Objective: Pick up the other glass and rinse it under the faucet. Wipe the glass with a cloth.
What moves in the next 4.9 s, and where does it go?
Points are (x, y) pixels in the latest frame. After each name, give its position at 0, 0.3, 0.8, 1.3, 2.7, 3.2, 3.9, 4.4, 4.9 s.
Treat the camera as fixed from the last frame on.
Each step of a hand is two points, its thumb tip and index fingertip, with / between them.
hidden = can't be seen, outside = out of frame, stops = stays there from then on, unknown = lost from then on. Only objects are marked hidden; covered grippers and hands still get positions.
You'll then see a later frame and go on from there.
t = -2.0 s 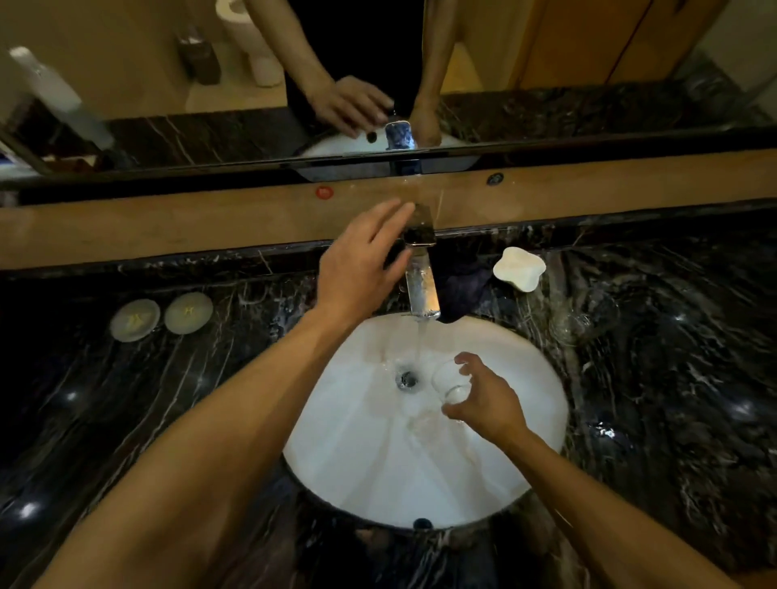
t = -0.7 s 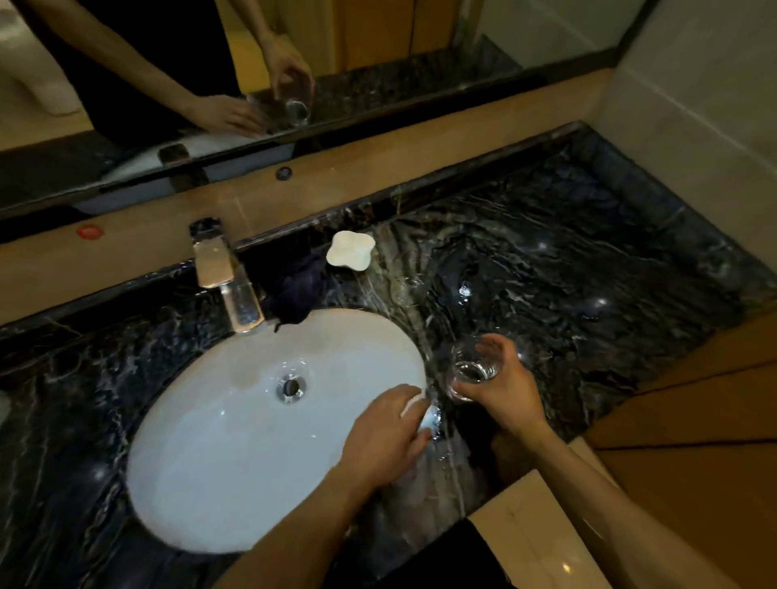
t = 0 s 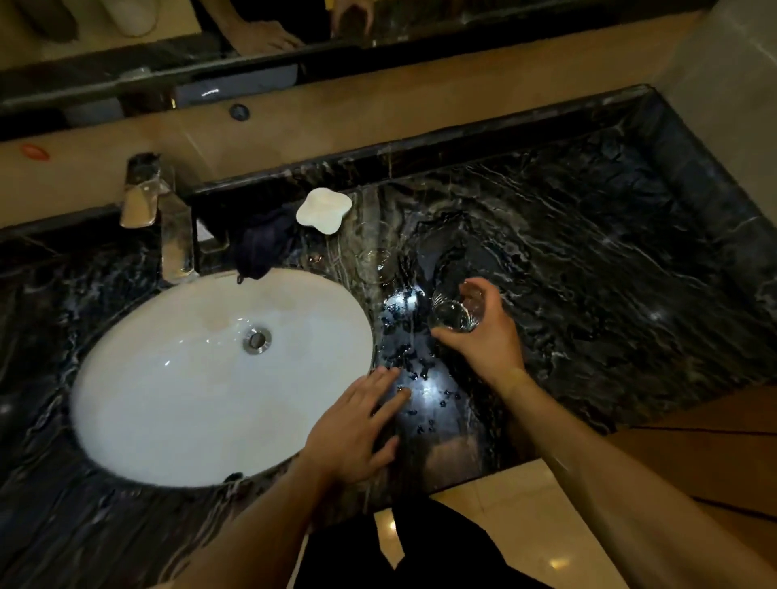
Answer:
clear drinking glass: (459, 310) (459, 286) (447, 289) (436, 293) stops
clear drinking glass: (376, 260) (376, 260) (376, 260) (382, 252) (277, 344) (239, 367) (237, 353) (233, 324) (250, 348)
dark navy cloth: (262, 243) (262, 243) (262, 243) (262, 243) (195, 334) (190, 367) (164, 381) (185, 347) (188, 359)
left hand: (399, 438)/(405, 386) (399, 436)/(405, 385) (399, 439)/(404, 389) (355, 387)/(358, 379) (191, 368)/(210, 308) (179, 418)/(214, 369) (161, 402)/(198, 365) (175, 368)/(210, 325) (158, 390)/(210, 364)
right hand: (431, 333)/(461, 283) (432, 312)/(465, 260) (363, 272)/(397, 201) (344, 270)/(386, 232) (228, 377)/(229, 296) (193, 401)/(180, 328) (205, 412)/(179, 331) (224, 353)/(192, 287) (223, 402)/(195, 343)

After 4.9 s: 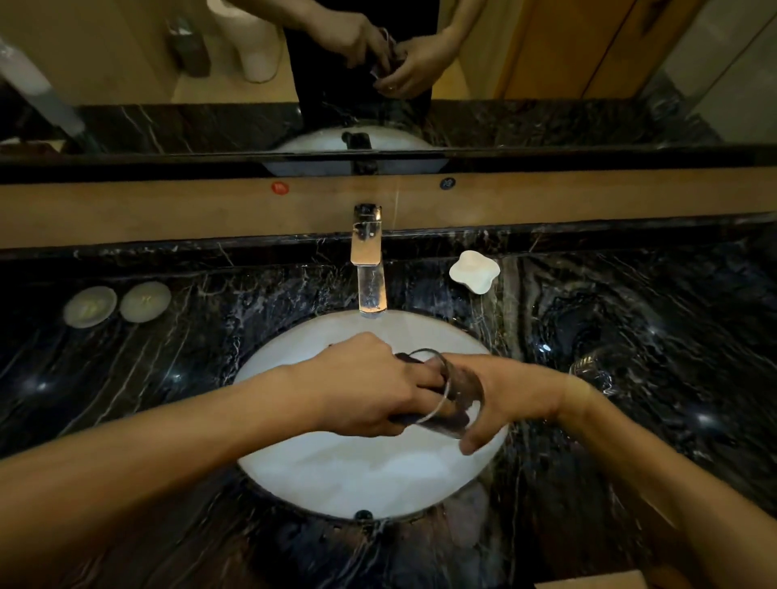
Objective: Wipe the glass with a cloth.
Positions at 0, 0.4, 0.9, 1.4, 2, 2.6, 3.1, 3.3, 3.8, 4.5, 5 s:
clear drinking glass: (446, 393) (425, 354) (446, 380) (429, 353) (432, 354) (441, 381) (429, 340) (439, 372) (436, 346) (438, 351) (445, 369)
dark navy cloth: (435, 398) (423, 374) (439, 390) (407, 392) (429, 373) (434, 402) (413, 380) (431, 393) (435, 381) (424, 390) (433, 373)
left hand: (403, 421)/(453, 407) (414, 393)/(450, 357) (411, 407)/(464, 386) (436, 395)/(442, 366) (405, 391)/(457, 357) (416, 410)/(469, 390) (437, 376)/(440, 353) (415, 399)/(457, 390) (455, 377)/(467, 347) (449, 385)/(447, 362) (417, 392)/(452, 385)
right hand: (453, 444)/(416, 381) (432, 384)/(429, 321) (457, 430)/(425, 371) (436, 367)/(443, 310) (433, 395)/(418, 321) (450, 427)/(399, 353) (427, 354)/(421, 295) (443, 421)/(406, 336) (441, 347)/(446, 301) (433, 361)/(436, 316) (442, 412)/(415, 344)

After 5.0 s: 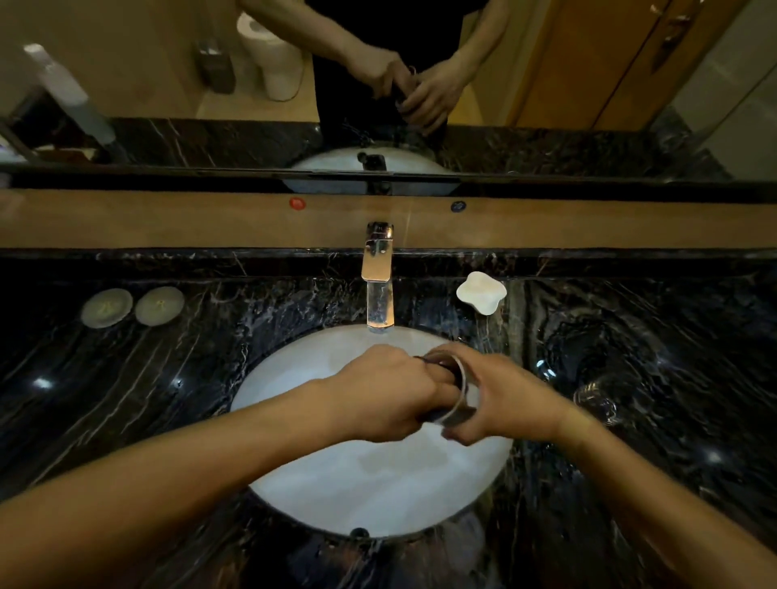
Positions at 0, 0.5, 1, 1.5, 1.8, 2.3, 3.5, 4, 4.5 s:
clear drinking glass: (449, 387) (457, 338) (463, 337) (440, 361) (439, 353) (434, 369) (419, 333) (425, 364) (430, 349)
dark navy cloth: (437, 391) (411, 350) (434, 347) (409, 352) (422, 353) (402, 355) (394, 338) (385, 349) (406, 352)
left hand: (421, 408)/(455, 404) (437, 348)/(437, 316) (462, 370)/(445, 312) (400, 320)/(405, 301) (442, 365)/(416, 313) (398, 321)/(399, 299) (379, 318)/(369, 285) (386, 302)/(395, 287) (397, 346)/(390, 303)
right hand: (444, 431)/(421, 361) (429, 364)/(454, 308) (458, 316)/(453, 318) (440, 327)/(445, 308) (448, 311)/(432, 310) (470, 297)/(441, 313) (445, 304)/(420, 300) (447, 304)/(434, 299) (436, 325)/(434, 308)

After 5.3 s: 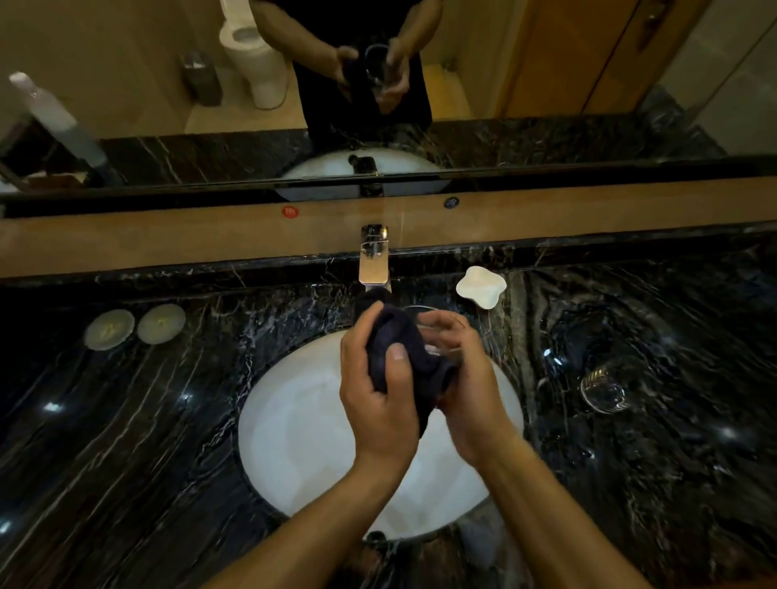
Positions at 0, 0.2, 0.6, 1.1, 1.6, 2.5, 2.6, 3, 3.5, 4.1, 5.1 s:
clear drinking glass: (608, 387) (608, 387) (608, 387) (608, 387) (608, 387) (608, 387) (608, 387) (608, 387) (621, 390) (754, 398) (725, 392)
clear drinking glass: (431, 352) (441, 373) (426, 353) (468, 396) (527, 339) (527, 321) stops
dark navy cloth: (407, 356) (400, 366) (399, 352) (433, 344) (451, 407) (450, 433) (453, 435) (493, 448) (548, 434) (765, 403) (731, 391)
left hand: (393, 341)/(382, 300) (388, 344)/(389, 305) (396, 346)/(386, 308) (434, 324)/(441, 311) (456, 396)/(462, 376) (456, 424)/(459, 400) (460, 426)/(462, 402) (499, 441)/(502, 419) (553, 420)/(558, 402) (764, 399)/(736, 343) (774, 438)/(745, 371)
right hand: (436, 333)/(416, 319) (444, 315)/(422, 320) (434, 321)/(424, 310) (479, 353)/(453, 349) (546, 325)/(537, 313) (550, 314)/(551, 300) (550, 321)/(559, 307) (589, 402)/(630, 352) (614, 405)/(646, 349) outside/(743, 340) (710, 417)/(715, 298)

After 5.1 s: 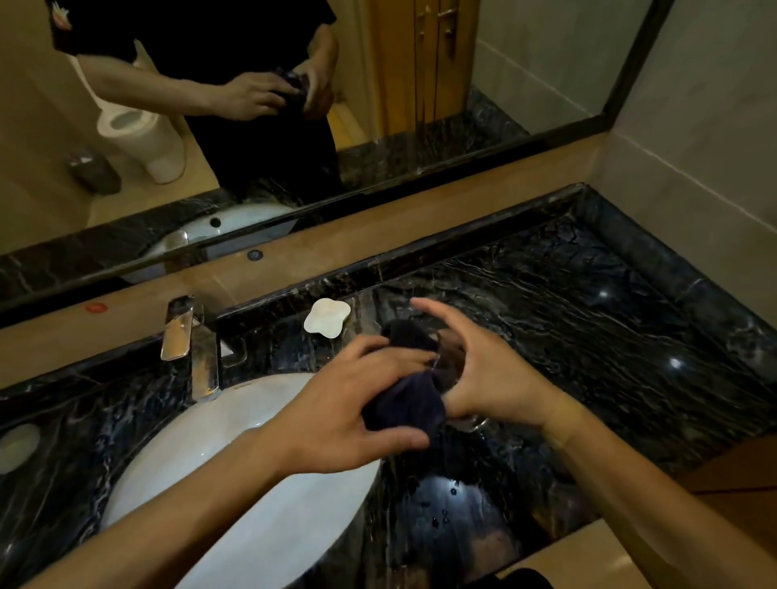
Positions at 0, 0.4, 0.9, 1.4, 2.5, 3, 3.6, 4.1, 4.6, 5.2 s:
clear drinking glass: (455, 376) (460, 424) (437, 352) (432, 380) (447, 382) (438, 354) (437, 357) (449, 387) (455, 408) (453, 427)
dark navy cloth: (408, 386) (420, 438) (414, 358) (407, 387) (438, 410) (419, 355) (416, 355) (427, 408) (436, 432) (430, 460)
left hand: (430, 422)/(432, 361) (436, 462)/(435, 446) (449, 384)/(441, 356) (415, 414)/(420, 396) (424, 414)/(435, 400) (444, 376)/(433, 354) (450, 381)/(433, 359) (432, 416)/(428, 401) (420, 414)/(425, 414) (418, 433)/(414, 435)
right hand: (420, 409)/(411, 300) (434, 453)/(372, 350) (447, 317)/(434, 319) (428, 340)/(401, 351) (435, 335)/(423, 352) (451, 324)/(429, 322) (441, 329)/(430, 328) (436, 336)/(413, 357) (428, 358)/(430, 402) (418, 376)/(416, 424)

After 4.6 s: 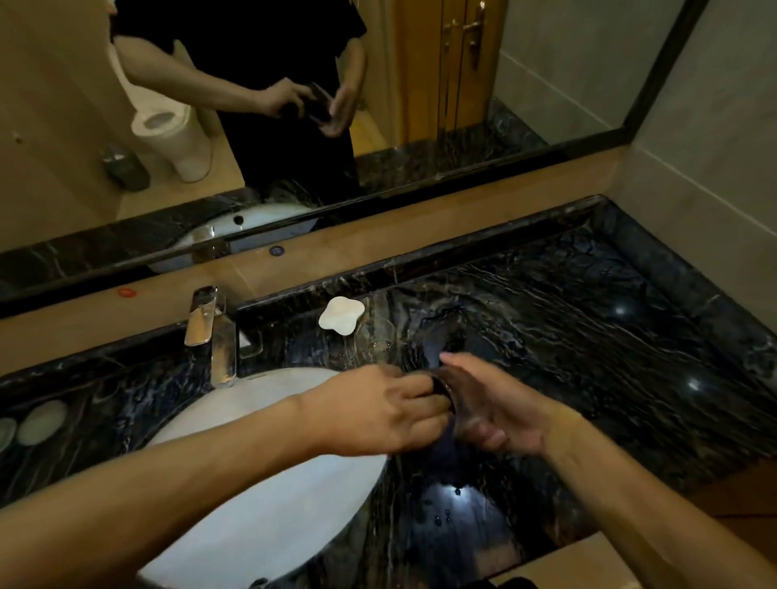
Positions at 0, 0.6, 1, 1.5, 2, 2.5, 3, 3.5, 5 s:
clear drinking glass: (464, 404) (461, 423) (446, 416) (473, 348) (449, 366) (449, 361) (444, 357) (452, 363) (441, 349)
dark navy cloth: (444, 425) (437, 451) (433, 383) (431, 350) (402, 350) (416, 345) (394, 343) (402, 351) (402, 348)
left hand: (429, 407)/(434, 408) (426, 424)/(422, 427) (439, 418)/(443, 389) (475, 366)/(435, 311) (405, 327)/(410, 317) (435, 358)/(403, 307) (400, 343)/(384, 301) (410, 352)/(392, 311) (411, 343)/(386, 300)
right hand: (439, 354)/(440, 396) (429, 371)/(425, 417) (432, 418)/(412, 356) (455, 315)/(470, 296) (450, 331)/(426, 313) (449, 311)/(435, 324) (475, 291)/(443, 324) (453, 308)/(429, 326) (454, 305)/(435, 309)

